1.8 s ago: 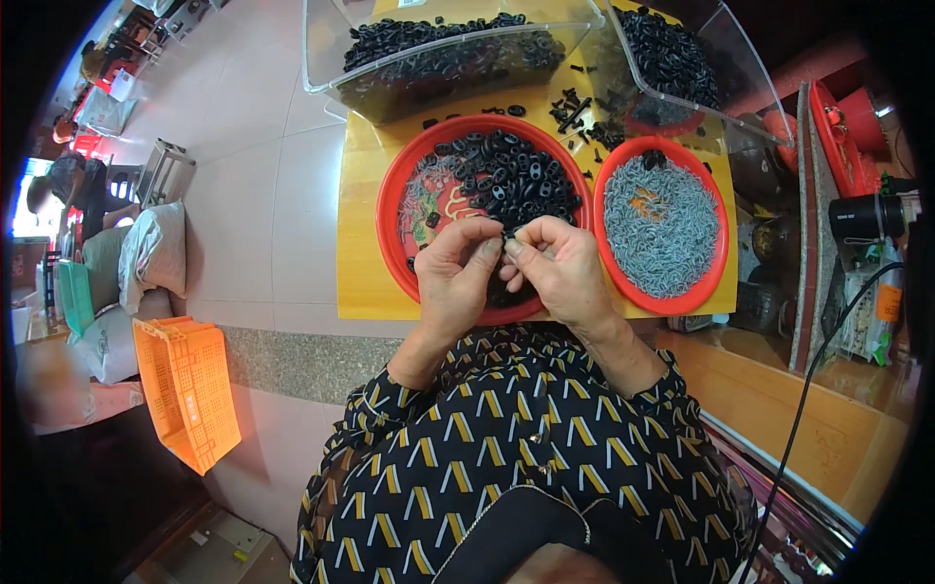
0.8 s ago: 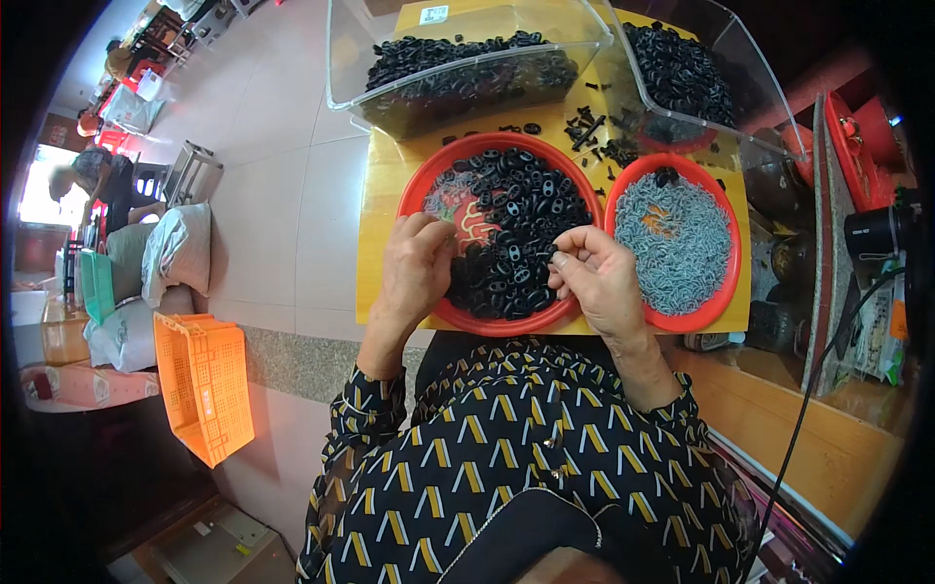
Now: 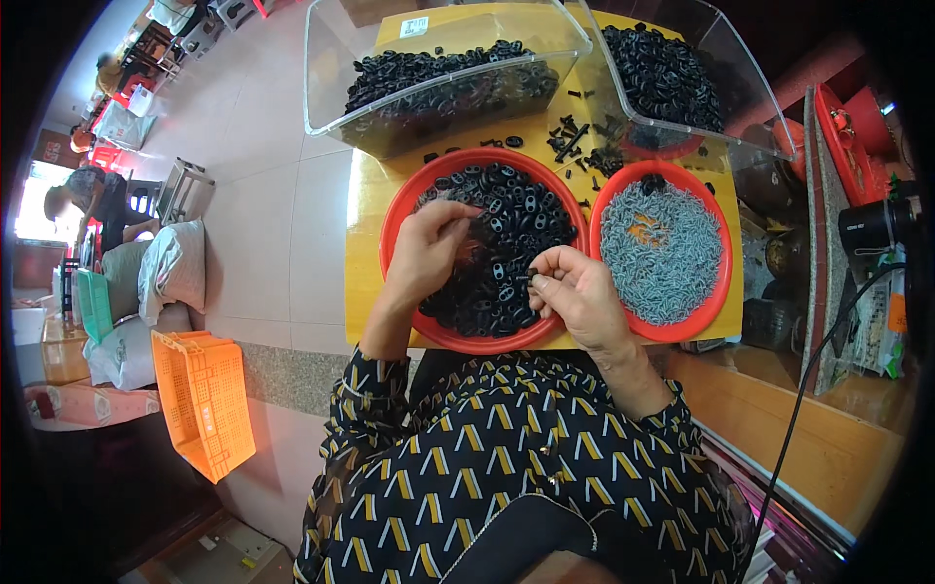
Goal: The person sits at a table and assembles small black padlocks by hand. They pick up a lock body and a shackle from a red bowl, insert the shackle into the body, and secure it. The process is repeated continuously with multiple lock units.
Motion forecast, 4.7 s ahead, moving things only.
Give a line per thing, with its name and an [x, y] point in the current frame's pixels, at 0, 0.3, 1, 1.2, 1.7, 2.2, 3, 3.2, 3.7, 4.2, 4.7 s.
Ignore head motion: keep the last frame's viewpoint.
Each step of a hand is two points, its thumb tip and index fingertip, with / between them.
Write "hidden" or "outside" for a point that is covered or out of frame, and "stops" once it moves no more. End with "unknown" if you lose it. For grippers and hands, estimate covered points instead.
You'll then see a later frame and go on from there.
small black lock piece with metal prongs: [532, 274] [508, 272] [496, 265] [495, 266] [491, 274] [497, 274] [492, 284] hidden hidden hidden hidden
black oval lock body: hidden [475, 261] [484, 271] [483, 272] [470, 277] [467, 279] [481, 287] [484, 292] [493, 292] [484, 282] hidden
left hand: [469, 228]/[474, 225] [465, 260]/[476, 249] [475, 278]/[477, 262] [472, 278]/[476, 266] [470, 283]/[468, 258] [466, 288]/[468, 261] [479, 297]/[481, 275] [481, 299]/[485, 278] [490, 298]/[495, 278] [480, 292]/[483, 266] [403, 281]/[395, 260]
right hand: [535, 279]/[531, 272] [517, 270]/[509, 262] [505, 264]/[496, 256] [502, 266]/[494, 259] [499, 272]/[492, 262] [499, 280]/[500, 271] [493, 291]/[494, 286] [497, 290]/[496, 284] [499, 290]/[500, 283] [499, 281]/[493, 283] [607, 86]/[591, 92]

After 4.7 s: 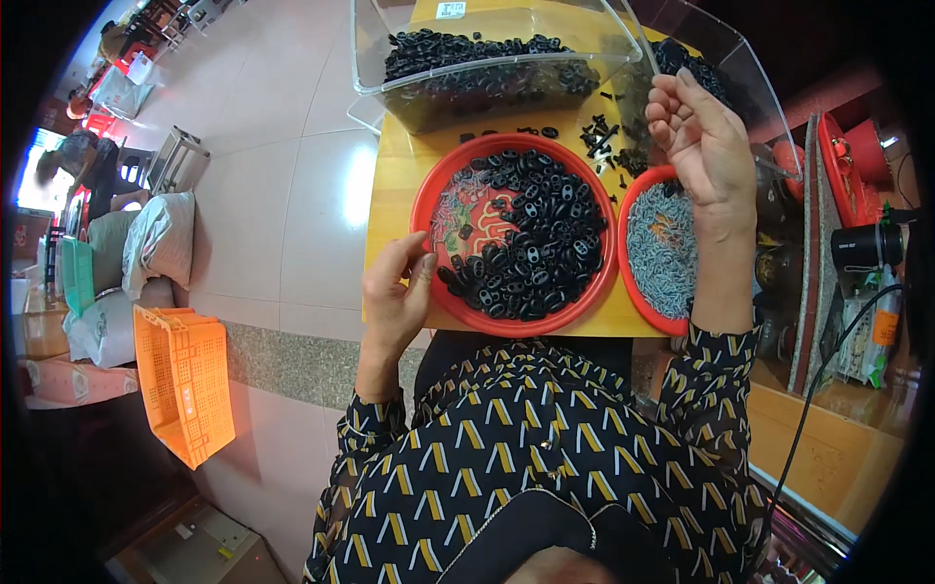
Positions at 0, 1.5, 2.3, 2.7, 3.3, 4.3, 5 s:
small black lock piece with metal prongs: hidden [564, 240] [551, 251] [529, 251] [519, 263] [521, 272] [532, 260]
left hand: [434, 259]/[428, 237] [484, 235]/[493, 231] [493, 239]/[492, 234] [496, 256]/[496, 245] [495, 260]/[495, 248] [510, 271]/[506, 261] [513, 264]/[514, 246]
right hand: [664, 96]/[648, 99] [570, 237]/[564, 235] [558, 249]/[550, 246] [539, 249]/[530, 242] [527, 266]/[525, 256] [525, 275]/[522, 270] [538, 264]/[535, 252]

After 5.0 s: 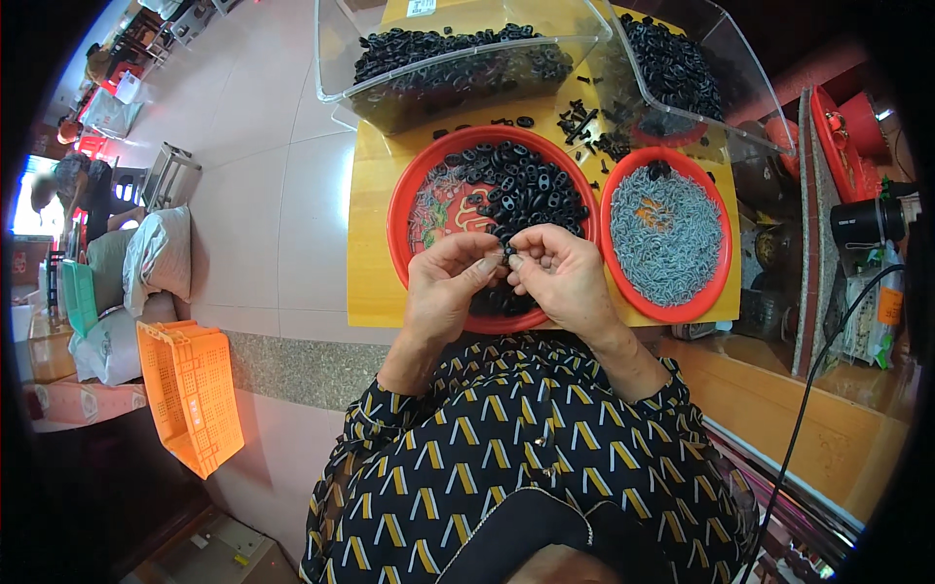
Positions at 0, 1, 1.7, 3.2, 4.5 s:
small black lock piece with metal prongs: [510, 254] [542, 248] [501, 257] hidden hidden
left hand: [491, 260]/[492, 241] [490, 199]/[488, 193] [487, 263]/[496, 239] [488, 279]/[492, 248] [489, 274]/[488, 243]
right hand: [516, 258]/[513, 245] [544, 252]/[540, 242] [509, 256]/[503, 251] [503, 269]/[503, 262] [516, 257]/[510, 257]

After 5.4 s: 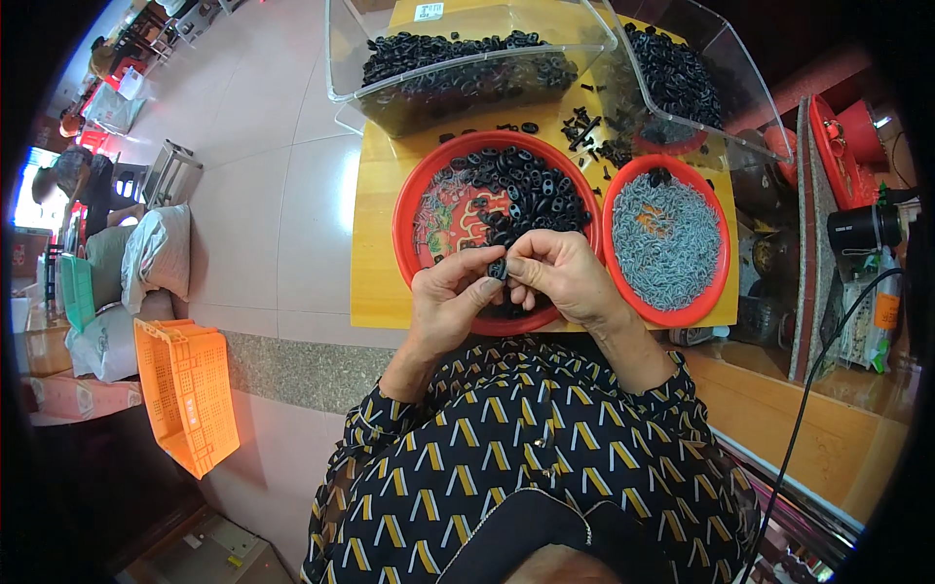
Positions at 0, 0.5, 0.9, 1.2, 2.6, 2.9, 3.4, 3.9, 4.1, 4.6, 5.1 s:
left hand: [496, 283]/[500, 250] [484, 283]/[476, 244] [454, 255]/[449, 236] [448, 252]/[444, 236] [470, 220]/[467, 201] [452, 206]/[453, 196] [471, 212]/[463, 200] [468, 233]/[464, 232] [471, 245]/[469, 240] [485, 263]/[484, 243] [488, 264]/[491, 250]
right hand: [510, 262]/[508, 270] [584, 181]/[577, 194] [493, 195]/[494, 189] [486, 206]/[484, 198] [537, 261]/[540, 257] [544, 264]/[547, 263] [537, 270]/[541, 267] [520, 264]/[519, 262] [511, 262]/[509, 257] [509, 268]/[508, 256] [513, 269]/[514, 262]

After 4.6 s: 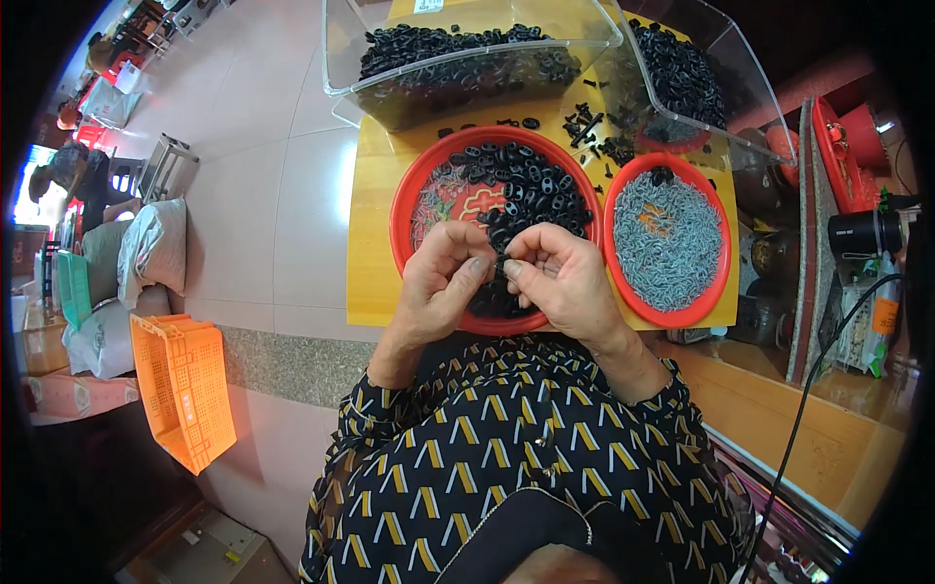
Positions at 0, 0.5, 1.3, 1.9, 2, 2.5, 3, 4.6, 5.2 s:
small black lock piece with metal prongs: [504, 260] [507, 261] [513, 259] [514, 255] [515, 248] [519, 255] [536, 246] [541, 249] [505, 254]
left hand: [484, 262]/[483, 242] [487, 263]/[490, 249] [491, 262]/[494, 247] [500, 259]/[501, 244] [497, 248]/[497, 232] [502, 257]/[505, 263] [491, 217]/[492, 212] [490, 185]/[495, 172] [476, 264]/[482, 235]
right hand: [508, 267]/[507, 255] [512, 268]/[514, 261] [516, 268]/[519, 264] [514, 263]/[516, 259] [516, 253]/[519, 250] [522, 259]/[525, 255] [538, 251]/[540, 247] [543, 256]/[543, 249] [516, 251]/[507, 241]

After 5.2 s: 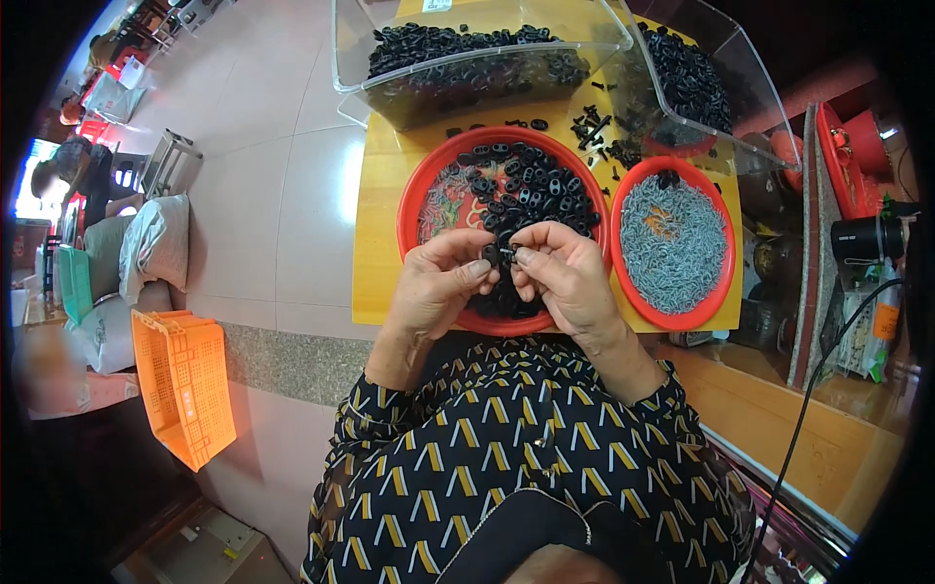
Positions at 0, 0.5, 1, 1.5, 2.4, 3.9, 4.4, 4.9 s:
black oval lock body: [489, 255] [505, 258] [494, 258] [494, 259] [490, 260] [499, 264] [507, 269] [508, 269]
left hand: [484, 263]/[490, 235] [497, 264]/[505, 246] [491, 267]/[498, 240] [490, 269]/[498, 244] [488, 270]/[494, 242] [499, 278]/[501, 247] [505, 281]/[509, 253] [506, 281]/[509, 254]
right hand: [524, 252]/[515, 242] [528, 252]/[518, 244] [533, 258]/[528, 253] [528, 262]/[525, 262] [546, 251]/[535, 239] [524, 268]/[527, 260] stops

